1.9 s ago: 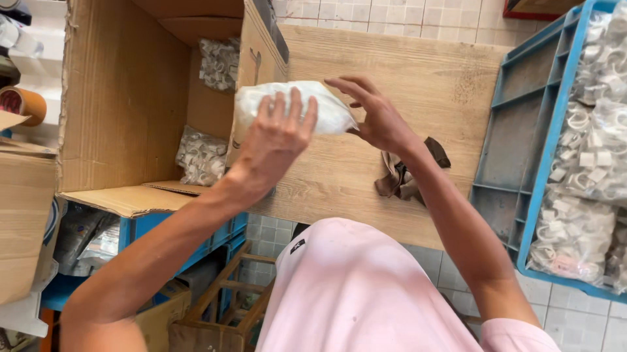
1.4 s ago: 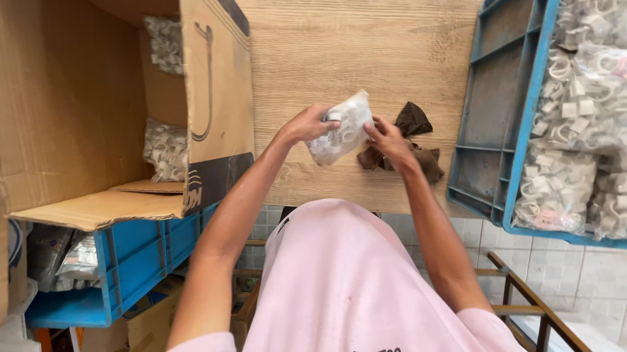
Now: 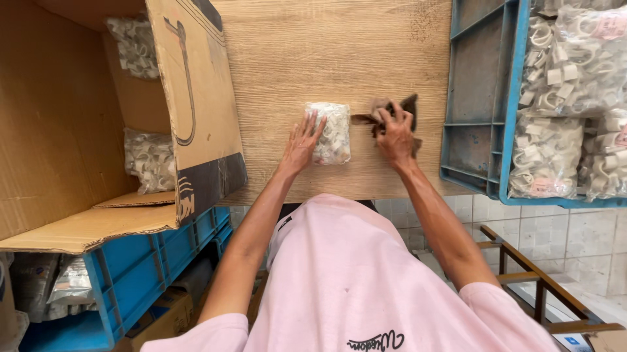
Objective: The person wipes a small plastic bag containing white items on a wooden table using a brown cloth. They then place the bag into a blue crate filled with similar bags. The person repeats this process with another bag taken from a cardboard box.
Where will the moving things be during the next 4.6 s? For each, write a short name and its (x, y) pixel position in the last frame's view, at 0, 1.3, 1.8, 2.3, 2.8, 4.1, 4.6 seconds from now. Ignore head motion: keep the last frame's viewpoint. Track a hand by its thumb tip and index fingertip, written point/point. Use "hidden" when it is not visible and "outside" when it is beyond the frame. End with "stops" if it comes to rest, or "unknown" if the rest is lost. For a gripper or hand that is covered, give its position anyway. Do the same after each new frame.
brown cloth: (394, 124) (364, 134) (367, 139) (369, 144) (370, 124) (357, 140) (368, 148)
right hand: (378, 130)/(378, 113) (345, 146)/(339, 134) (346, 145)/(347, 135) (351, 146)/(349, 133) (352, 119)/(351, 100) (342, 143)/(338, 133) (354, 148)/(351, 133)

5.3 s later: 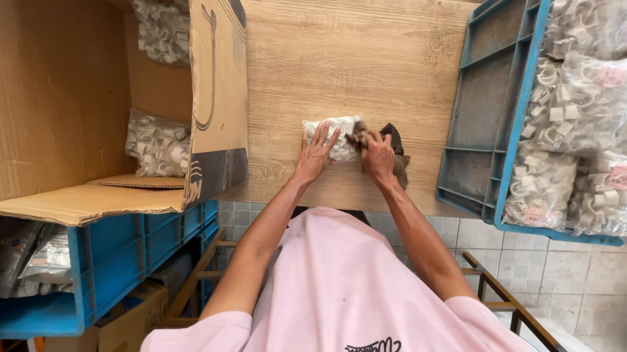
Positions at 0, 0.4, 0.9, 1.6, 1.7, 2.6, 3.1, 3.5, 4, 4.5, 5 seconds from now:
brown cloth: (380, 151) (388, 148) (385, 139) (384, 146) (388, 142) (381, 155) (377, 154) (376, 147) (377, 158) (378, 157) (386, 146)
left hand: (334, 164)/(339, 129) (333, 164)/(340, 130) (332, 164)/(340, 130) (327, 163)/(343, 131) (324, 144)/(342, 130) (328, 165)/(335, 125) (327, 165)/(337, 128) (327, 165)/(336, 129) (319, 150)/(341, 141) (333, 167)/(342, 134) (332, 166)/(341, 135)
right hand: (364, 147)/(363, 134) (370, 145)/(368, 135) (371, 135)/(369, 119) (363, 148)/(359, 133) (367, 138)/(367, 125) (358, 157)/(357, 145) (355, 154)/(355, 142) (351, 147)/(352, 130) (357, 159)/(360, 148) (362, 155)/(363, 148) (370, 145)/(367, 134)

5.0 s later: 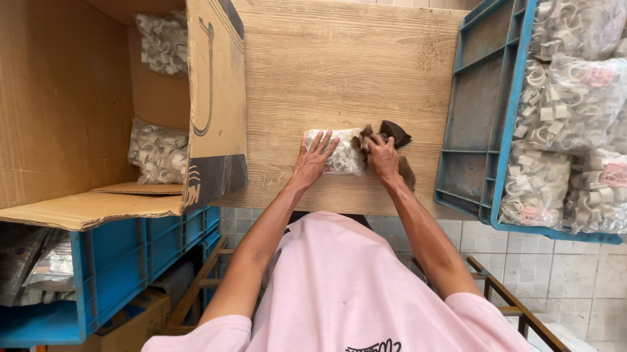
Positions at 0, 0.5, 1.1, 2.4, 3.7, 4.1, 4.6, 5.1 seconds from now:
brown cloth: (384, 150) (392, 154) (378, 151) (390, 146) (395, 149) (392, 149) (359, 145) (361, 141)
left hand: (331, 170)/(339, 140) (332, 170)/(339, 139) (333, 170)/(340, 139) (334, 169)/(340, 140) (326, 150)/(309, 128) (352, 168)/(336, 134) (348, 172)/(332, 146) (349, 173)/(332, 144)
right hand: (369, 149)/(365, 139) (374, 150)/(373, 140) (365, 152)/(361, 134) (375, 151)/(376, 130) (349, 155)/(357, 138) (369, 154)/(372, 138) (342, 150)/(341, 140) (346, 146)/(345, 134)

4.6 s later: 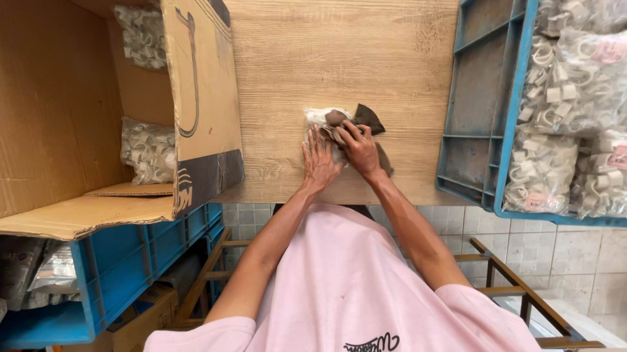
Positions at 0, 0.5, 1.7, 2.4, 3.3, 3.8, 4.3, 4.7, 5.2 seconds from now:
brown cloth: (357, 134) (358, 130) (363, 147) (378, 145) (379, 144) (379, 126) (364, 130) (374, 138) (358, 135)
left hand: (347, 163)/(329, 136) (347, 163)/(330, 134) (321, 163)/(329, 130) (322, 163)/(331, 131) (320, 162)/(330, 133) (318, 161)/(330, 133) (309, 149)/(329, 132) (323, 139)/(318, 114) (317, 156)/(324, 115)
right hand: (339, 141)/(338, 130) (344, 135)/(342, 124) (344, 153)/(341, 138) (365, 152)/(364, 137) (365, 150)/(365, 136) (364, 126)/(364, 114) (348, 130)/(345, 117) (360, 138)/(359, 123) (340, 146)/(333, 136)

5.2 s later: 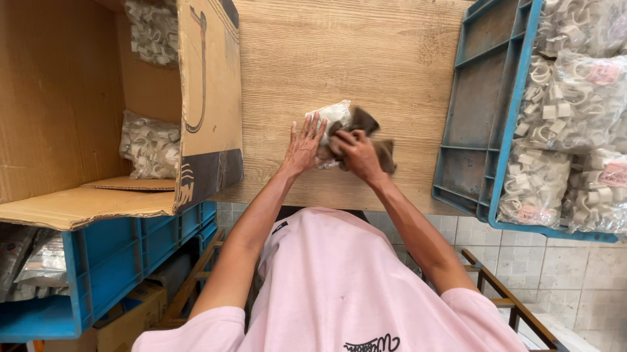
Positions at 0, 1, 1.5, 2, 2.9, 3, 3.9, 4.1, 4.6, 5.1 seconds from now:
small clear bag of white clips: (330, 133) (335, 138) stops
brown cloth: (359, 142) (367, 149) (368, 153) (379, 134) (381, 158) (376, 142) (370, 143) (386, 155) (377, 150) (381, 149)
left hand: (317, 160)/(326, 120) (325, 167)/(331, 125) (325, 167)/(331, 125) (324, 166)/(331, 125) (319, 140)/(328, 120) (336, 163)/(330, 127) (326, 164)/(328, 126) stops
right hand: (340, 152)/(334, 141) (350, 156)/(345, 142) (351, 152)/(352, 137) (366, 137)/(364, 120) (372, 153)/(371, 148) (369, 140)/(364, 125) (355, 143)/(354, 127) (368, 158)/(368, 149) (363, 152)/(363, 139) (367, 148)/(369, 134)

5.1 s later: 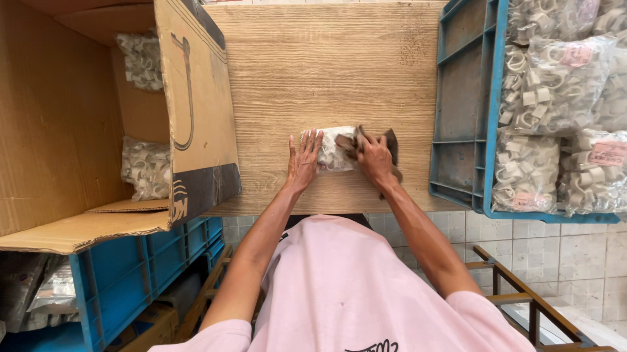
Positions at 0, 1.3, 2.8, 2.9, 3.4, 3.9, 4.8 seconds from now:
small clear bag of white clips: (328, 150) (327, 149) (330, 152) (333, 151) (333, 151) (327, 147) (507, 157)
brown cloth: (371, 152) (350, 147) (369, 147) (382, 146) (394, 144) stops
left hand: (323, 169)/(322, 133) (320, 167)/(314, 135) (321, 169)/(315, 138) (321, 169)/(315, 138) (318, 171)/(311, 142) (314, 178)/(308, 143) (498, 186)/(517, 182)
right hand: (359, 152)/(359, 138) (331, 152)/(328, 146) (355, 153)/(351, 139) (366, 150)/(365, 134) (350, 167)/(359, 167) (332, 146)/(345, 134) (515, 146)/(535, 121)

